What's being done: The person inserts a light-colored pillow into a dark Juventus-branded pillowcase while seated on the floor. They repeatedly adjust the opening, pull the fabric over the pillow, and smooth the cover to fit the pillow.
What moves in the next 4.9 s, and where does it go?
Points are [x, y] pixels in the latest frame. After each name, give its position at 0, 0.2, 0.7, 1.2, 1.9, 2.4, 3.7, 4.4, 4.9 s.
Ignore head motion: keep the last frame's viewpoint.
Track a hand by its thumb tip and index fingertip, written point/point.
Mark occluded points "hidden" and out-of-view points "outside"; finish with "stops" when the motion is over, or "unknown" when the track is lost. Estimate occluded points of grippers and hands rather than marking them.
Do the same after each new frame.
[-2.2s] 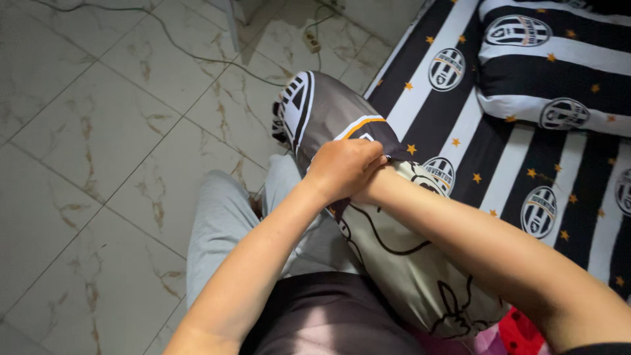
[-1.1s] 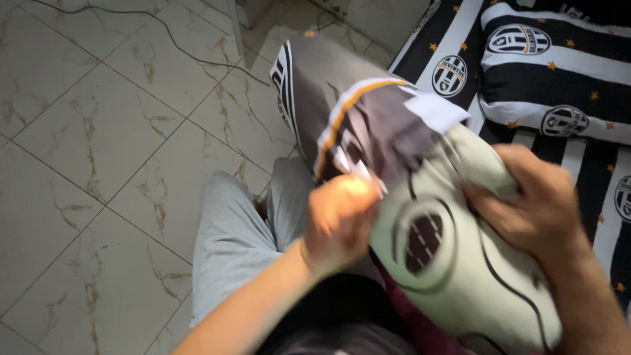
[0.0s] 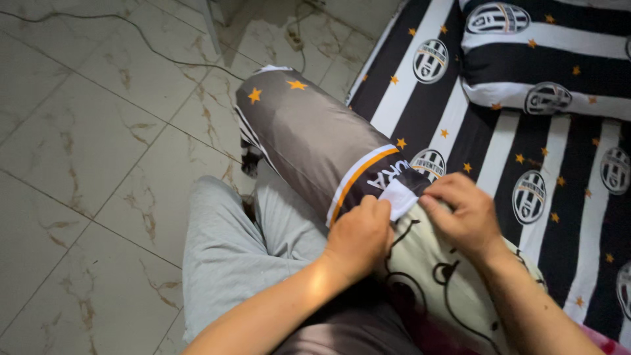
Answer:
dark Juventus pillowcase: [320, 143] [322, 139] [312, 134] [304, 134] [302, 136] [296, 134] [347, 104] [312, 127] [313, 132]
cream cartoon-print bolster pillow: [434, 271] [435, 277] [422, 259] [395, 257] [399, 264] [389, 260] [438, 241] [419, 213] [395, 249]
left hand: [395, 225]/[386, 215] [394, 218]/[384, 219] [387, 191]/[387, 188] [374, 188]/[365, 192] [380, 203]/[377, 202] [365, 202]/[355, 203] [343, 198]/[341, 186] [341, 184]/[323, 166] [337, 201]/[297, 160]
right hand: [426, 201]/[426, 191] [407, 242]/[403, 214] [371, 188]/[369, 178] [298, 155]/[300, 148] [332, 184]/[335, 180] [331, 191]/[338, 191] [396, 169]/[393, 123] [382, 161]/[381, 131] [369, 184]/[389, 143]

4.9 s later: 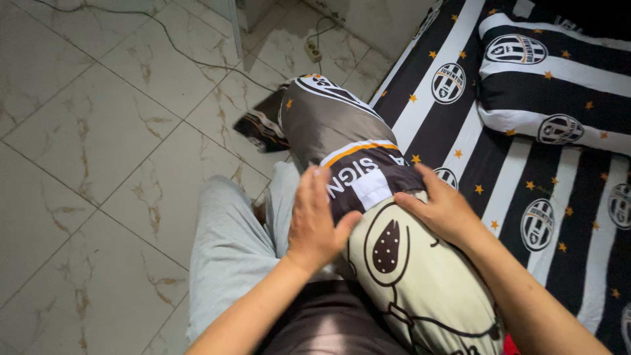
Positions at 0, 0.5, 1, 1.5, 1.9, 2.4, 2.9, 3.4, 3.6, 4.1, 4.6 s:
dark Juventus pillowcase: [340, 140] [345, 123] [339, 125] [329, 118] [318, 120] [319, 124] [328, 129] [330, 130] [322, 128] [344, 111] [325, 136]
cream cartoon-print bolster pillow: [414, 261] [415, 268] [417, 256] [405, 243] [401, 247] [392, 250] [395, 245] [407, 233] [399, 232] [440, 243] [404, 247]
left hand: [360, 209]/[325, 166] [383, 179]/[381, 174] [379, 174]/[379, 171] [358, 139]/[354, 139] [375, 158]/[371, 157] [374, 174]/[370, 172] [360, 161]/[357, 163] [344, 187]/[341, 189] [337, 191]/[335, 193] [367, 235]/[370, 233] [355, 220]/[338, 198]
right hand: [391, 195]/[413, 157] [397, 223]/[389, 189] [358, 193]/[364, 189] [337, 171]/[343, 167] [338, 175]/[344, 171] [337, 173]/[343, 168] [335, 173]/[342, 166] [402, 138]/[397, 147] [380, 149]/[376, 155] [414, 145]/[418, 125] [372, 147]/[380, 143]

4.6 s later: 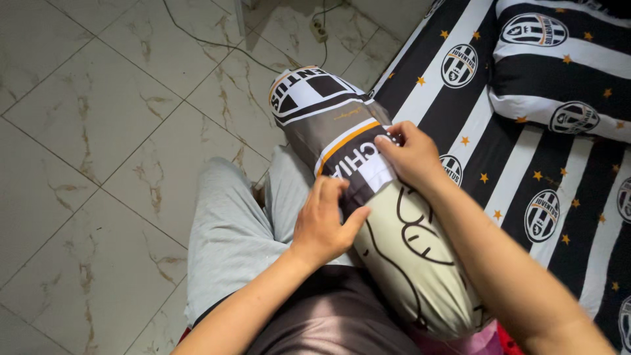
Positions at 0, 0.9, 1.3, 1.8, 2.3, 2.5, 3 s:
cream cartoon-print bolster pillow: [409, 242] [415, 249] [402, 249] [387, 253] [406, 248] [414, 234] [409, 231]
left hand: [360, 212]/[344, 190] [394, 170]/[390, 170] [386, 158]/[376, 162] [370, 176]/[355, 179] [374, 167]/[365, 169] [359, 186]/[351, 187] [356, 200]/[354, 197]
right hand: [381, 139]/[389, 135] [365, 186]/[369, 181] [334, 157]/[339, 153] [321, 150]/[325, 147] [351, 203]/[353, 195] [413, 161]/[403, 165] [391, 130]/[386, 130]

